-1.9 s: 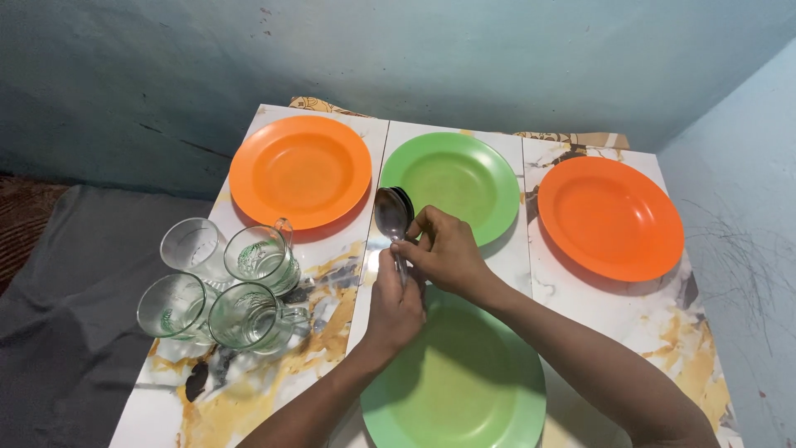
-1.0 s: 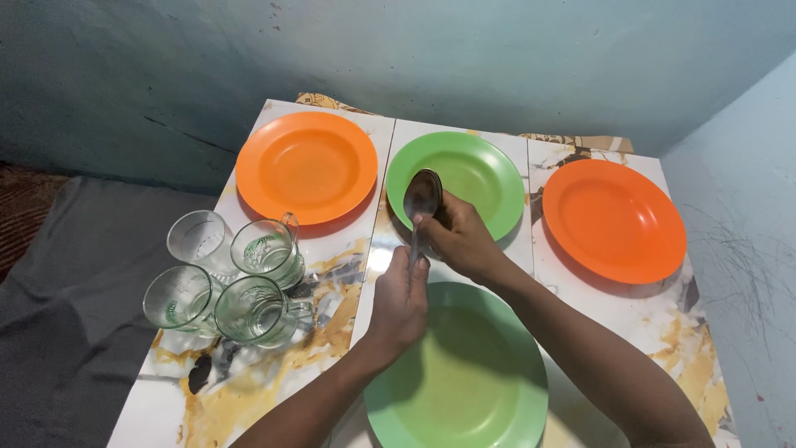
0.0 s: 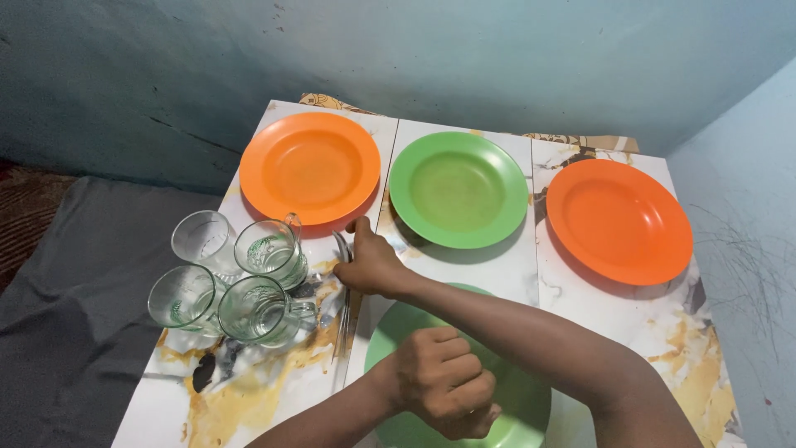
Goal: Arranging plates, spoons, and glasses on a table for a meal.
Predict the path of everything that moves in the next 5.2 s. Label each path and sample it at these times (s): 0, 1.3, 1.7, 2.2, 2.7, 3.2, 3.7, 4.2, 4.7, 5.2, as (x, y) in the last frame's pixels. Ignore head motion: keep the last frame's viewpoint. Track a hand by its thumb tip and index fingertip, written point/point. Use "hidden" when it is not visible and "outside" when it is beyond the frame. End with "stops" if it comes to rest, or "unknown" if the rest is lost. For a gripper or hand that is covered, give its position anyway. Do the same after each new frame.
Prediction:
bunch of metal spoons: (345, 292) (319, 311) (314, 313) (323, 311) (351, 300) stops
pale green plate: (458, 376) (458, 376) (458, 376) (458, 376) (458, 376) (490, 358) (492, 351) (491, 354) (486, 354) (466, 365)
left hand: (492, 398)/(464, 389) (477, 374)/(465, 367) (474, 373)/(467, 364) (472, 371)/(465, 362) (442, 290)/(413, 263) (405, 281)/(417, 258) (406, 272)/(426, 256) (406, 273)/(425, 258) (408, 274)/(424, 259) (410, 299)/(409, 285)
right hand: (343, 267)/(353, 227) (313, 295)/(336, 247) (305, 287)/(314, 244) (314, 273)/(342, 231) (492, 270)/(514, 254) (546, 304)/(531, 285) (556, 297)/(537, 279) (555, 300)/(535, 282) (541, 316)/(539, 284) (515, 342)/(528, 324)

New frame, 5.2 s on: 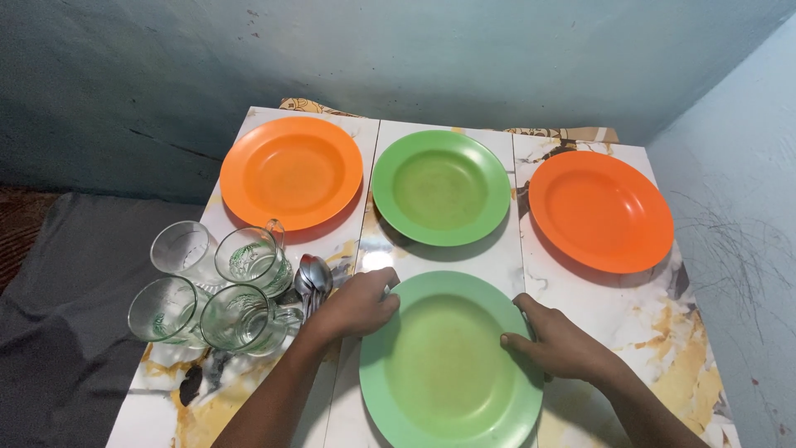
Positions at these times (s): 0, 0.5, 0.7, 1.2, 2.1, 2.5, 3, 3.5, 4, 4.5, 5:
bright green plate: (442, 188) (442, 188) (441, 188) (458, 178) (459, 318) (453, 365) (455, 366) (449, 368) stops
light orange plate: (292, 174) (292, 174) (292, 174) (292, 174) (292, 174) (292, 174) (292, 174) (292, 174) (287, 175) (335, 159) (454, 204)
left hand: (394, 300)/(394, 286) (408, 284)/(393, 268) (410, 286)/(394, 268) (388, 241)/(375, 234) (398, 263)/(384, 260) (415, 316)/(382, 311) (418, 320)/(386, 299) (428, 316)/(392, 287) (424, 318)/(392, 287) (431, 316)/(390, 280) (396, 295)/(391, 293)
right hand: (499, 337)/(512, 318) (503, 256)/(508, 249) (493, 217)/(486, 232) (521, 214)/(515, 210) (538, 308)/(515, 287) (522, 348)/(546, 361) (521, 344)/(552, 356) (418, 243)/(435, 240) (340, 183)/(346, 200) (408, 176)/(404, 174) (565, 198)/(539, 178)

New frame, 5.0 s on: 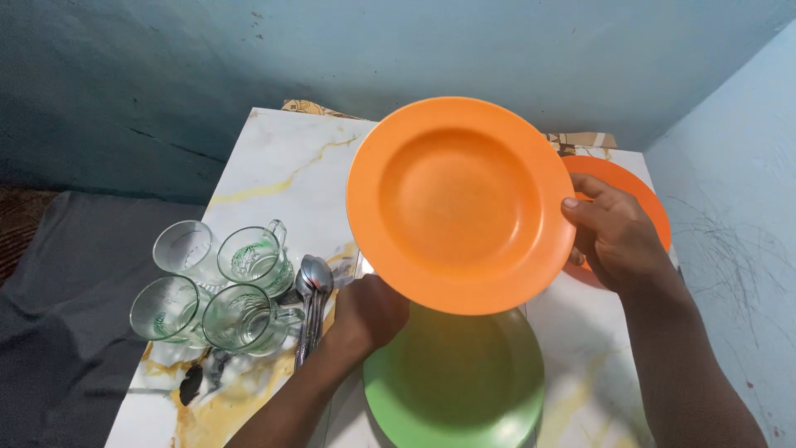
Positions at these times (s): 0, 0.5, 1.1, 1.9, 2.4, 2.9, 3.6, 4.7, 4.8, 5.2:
light orange plate: (460, 205) (471, 246) (463, 353) (457, 367) (457, 367) (457, 367) (457, 367) hidden hidden (460, 434)
dark orange plate: (612, 199) (612, 199) (612, 199) (612, 199) (600, 219) (602, 196) (550, 277) (467, 359) (466, 361) (466, 332)
left hand: (398, 295)/(393, 294) (394, 263)/(382, 236) (413, 306)/(393, 289) (422, 321)/(394, 291) (423, 321)/(400, 288) (429, 298)/(397, 284) (402, 260)/(391, 251) (427, 318)/(406, 289) (425, 317)/(408, 286) (415, 287)/(401, 271)
right hand: (569, 201)/(543, 181) (575, 223)/(548, 214) (531, 321)/(531, 306) (574, 260)/(596, 242) (634, 246)/(685, 234) (663, 207)/(650, 206) (620, 233)/(600, 233) (496, 331)/(505, 310) (494, 331)/(485, 307) (520, 298)/(495, 288)

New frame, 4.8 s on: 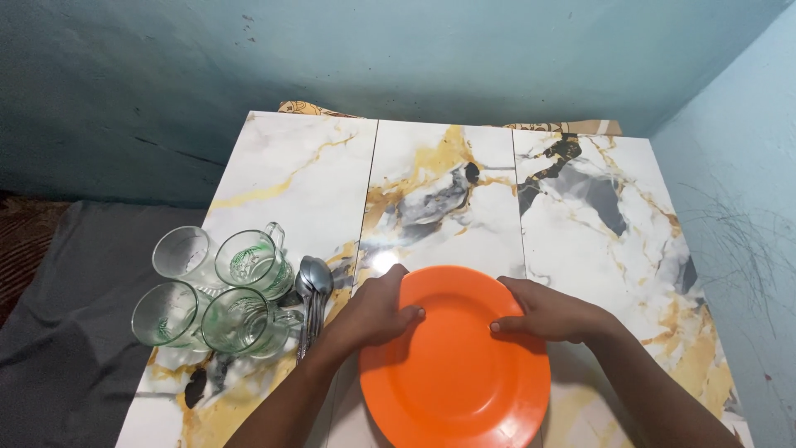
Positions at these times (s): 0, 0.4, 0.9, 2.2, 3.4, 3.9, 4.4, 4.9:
pale green plate: hidden (446, 443) (457, 377) hidden hidden hidden hidden hidden
bright green plate: hidden hidden (459, 375) (288, 223) (299, 217) stops
light orange plate: hidden (456, 434) (453, 370) (284, 220) (292, 217) stops
dark orange plate: (454, 361) (455, 332) (450, 282) (282, 163) (267, 165) stops
left hand: (422, 315)/(404, 285) (410, 286)/(396, 270) (392, 261)/(375, 247) (442, 295)/(432, 253) (439, 289)/(424, 245) stops
right hand: (492, 327)/(483, 303) (518, 292)/(494, 283) (515, 274)/(494, 259) (325, 180)/(323, 181) (439, 255)/(441, 246) (442, 256)/(441, 246) (441, 256)/(441, 244) (412, 218)/(423, 210)

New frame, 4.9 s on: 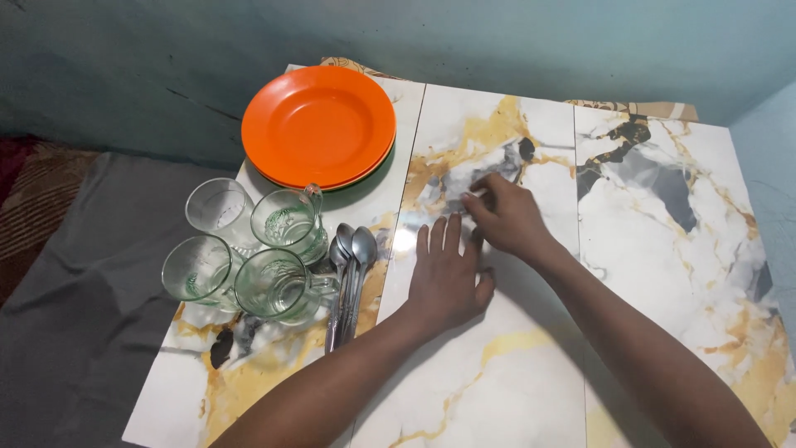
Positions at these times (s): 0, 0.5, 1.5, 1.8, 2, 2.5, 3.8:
bright green plate: (342, 190) (338, 191) (435, 282) hidden hidden hidden hidden
light orange plate: (342, 185) (373, 218) (443, 291) (463, 412) hidden hidden (500, 357)
dark orange plate: (318, 126) (319, 129) (552, 259) (541, 334) (536, 346) (507, 342) (515, 129)
left hand: (488, 276)/(473, 227) (503, 290)/(483, 233) (402, 197)/(441, 199) (466, 306)/(444, 239) (453, 324)/(436, 255) (437, 322)/(406, 301) (461, 286)/(487, 246)
right hand: (465, 199)/(477, 191) (365, 143)/(374, 154) (612, 271)/(595, 233) (593, 336)/(587, 308) (583, 351)/(581, 321) (553, 366)/(572, 341) (601, 161)/(586, 148)

